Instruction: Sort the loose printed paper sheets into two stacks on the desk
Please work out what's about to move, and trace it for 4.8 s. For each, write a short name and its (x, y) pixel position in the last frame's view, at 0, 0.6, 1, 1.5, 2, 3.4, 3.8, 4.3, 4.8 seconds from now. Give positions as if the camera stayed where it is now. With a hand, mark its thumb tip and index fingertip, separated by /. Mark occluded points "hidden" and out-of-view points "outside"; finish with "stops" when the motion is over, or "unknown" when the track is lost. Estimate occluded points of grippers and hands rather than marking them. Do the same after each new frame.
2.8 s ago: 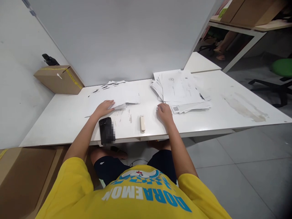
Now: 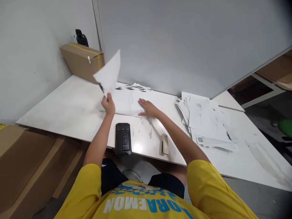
white paper sheets with black edge smudges: (109, 74) (93, 139) (96, 152) (109, 147) (107, 146) (126, 151) (131, 158) (184, 165) (195, 177)
left hand: (105, 92)/(110, 94) (77, 150)/(84, 140) (78, 167)/(87, 150) (80, 169)/(90, 153) (92, 157)/(90, 154) (95, 159)/(90, 155) (97, 165)/(94, 162) (161, 173)/(156, 155) (177, 148)/(177, 137)
right hand: (138, 114)/(137, 101) (156, 109)/(149, 107) (124, 156)/(116, 155) (126, 167)/(122, 153) (139, 159)/(137, 152) (153, 160)/(156, 165) (155, 161)/(152, 151) (211, 175)/(207, 162) (230, 199)/(224, 188)

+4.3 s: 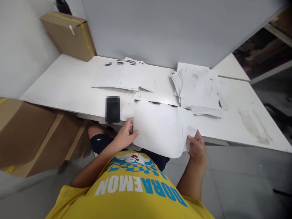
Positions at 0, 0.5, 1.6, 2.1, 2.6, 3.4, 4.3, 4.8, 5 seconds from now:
white paper sheets with black edge smudges: (163, 128) (181, 141) (176, 135) (175, 135) (177, 136) (181, 135) (208, 102) (226, 81) (203, 86)
left hand: (140, 133)/(138, 121) (158, 114)/(159, 104) (158, 104)/(159, 100) (157, 107)/(159, 100) (154, 109)/(160, 101) (158, 112)/(161, 109) (158, 110)/(160, 107) stops
right hand: (187, 135)/(187, 127) (202, 154)/(202, 148) (197, 143)/(197, 135) (199, 143)/(198, 134) (203, 144)/(202, 135) (205, 144)/(204, 136) unknown

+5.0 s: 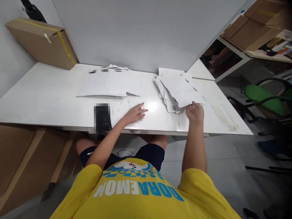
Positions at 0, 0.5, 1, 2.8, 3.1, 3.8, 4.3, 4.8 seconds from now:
white paper sheets with black edge smudges: (182, 89) (182, 93) (187, 94) stops
printed form sheets with black edge marks: hidden hidden hidden (113, 125) (118, 129) (129, 127) (151, 115) (213, 104)
blank white paper sheets: hidden hidden hidden hidden hidden hidden (107, 98) (113, 79)
left hand: (146, 114)/(148, 111) (146, 115)/(148, 112) (114, 97)/(115, 87) (86, 121)/(94, 119) (83, 126)/(95, 122) (106, 115)/(106, 108) (100, 106)/(97, 101) (111, 82)/(104, 78)
right hand: (189, 102)/(194, 103) (184, 103)/(187, 106) (186, 145)/(185, 144) (136, 125)/(136, 123) (141, 126)/(142, 128) (147, 131)/(146, 123) (162, 126)/(165, 121) (199, 135)/(210, 136)

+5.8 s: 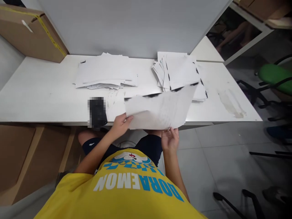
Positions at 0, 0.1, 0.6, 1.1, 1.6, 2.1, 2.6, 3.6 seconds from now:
printed form sheets with black edge marks: (161, 110) (156, 106) (150, 118) (160, 116) (163, 134) (165, 136) (165, 132) (167, 132)
left hand: (135, 117)/(135, 117) (129, 114)/(129, 114) (123, 115)/(126, 113) (125, 114)/(123, 117) (140, 131)/(138, 133) (142, 132)/(140, 133) (141, 128)/(138, 131) (143, 122)/(144, 108)
right hand: (170, 127)/(174, 121) (174, 122)/(179, 117) (174, 117)/(176, 115) (179, 124)/(179, 123) (186, 139)/(184, 135) (191, 145)/(193, 141) (192, 143)/(194, 139) (194, 143)/(196, 138)

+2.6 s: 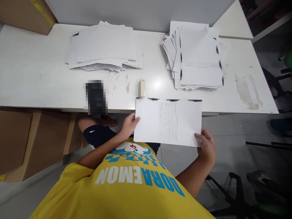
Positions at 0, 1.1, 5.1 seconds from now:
printed form sheets with black edge marks: (168, 122) (169, 121) (186, 58)
blank white paper sheets: (105, 44) (105, 44) (87, 99)
left hand: (142, 117)/(139, 120) (145, 110)/(146, 95) (73, 106)/(63, 99)
right hand: (194, 134)/(197, 129) (197, 133)/(199, 128) (215, 57)/(217, 59)

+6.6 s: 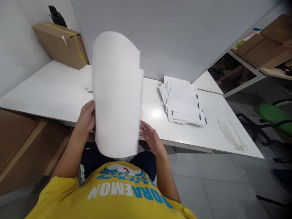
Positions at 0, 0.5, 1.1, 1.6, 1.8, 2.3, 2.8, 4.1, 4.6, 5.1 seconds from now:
blank white paper sheets: (117, 96) (136, 93) (127, 103) (133, 114) (153, 115) (153, 129) (148, 127) (163, 141) (164, 142) (194, 110)
left hand: (100, 104)/(99, 105) (109, 97)/(110, 99) (104, 105)/(102, 96) (98, 106)/(89, 92) (108, 113)/(97, 95) (118, 116)/(117, 115) (120, 115)/(121, 114) (137, 125)/(145, 121) stops
right hand: (157, 127)/(144, 120) (149, 120)/(148, 117) (140, 116)/(143, 113) (168, 113)/(165, 104) (183, 116)/(174, 114) (173, 132)/(166, 120) (171, 129)/(174, 122) (186, 142)/(185, 138) (191, 145)/(190, 142) (211, 118)/(215, 124)

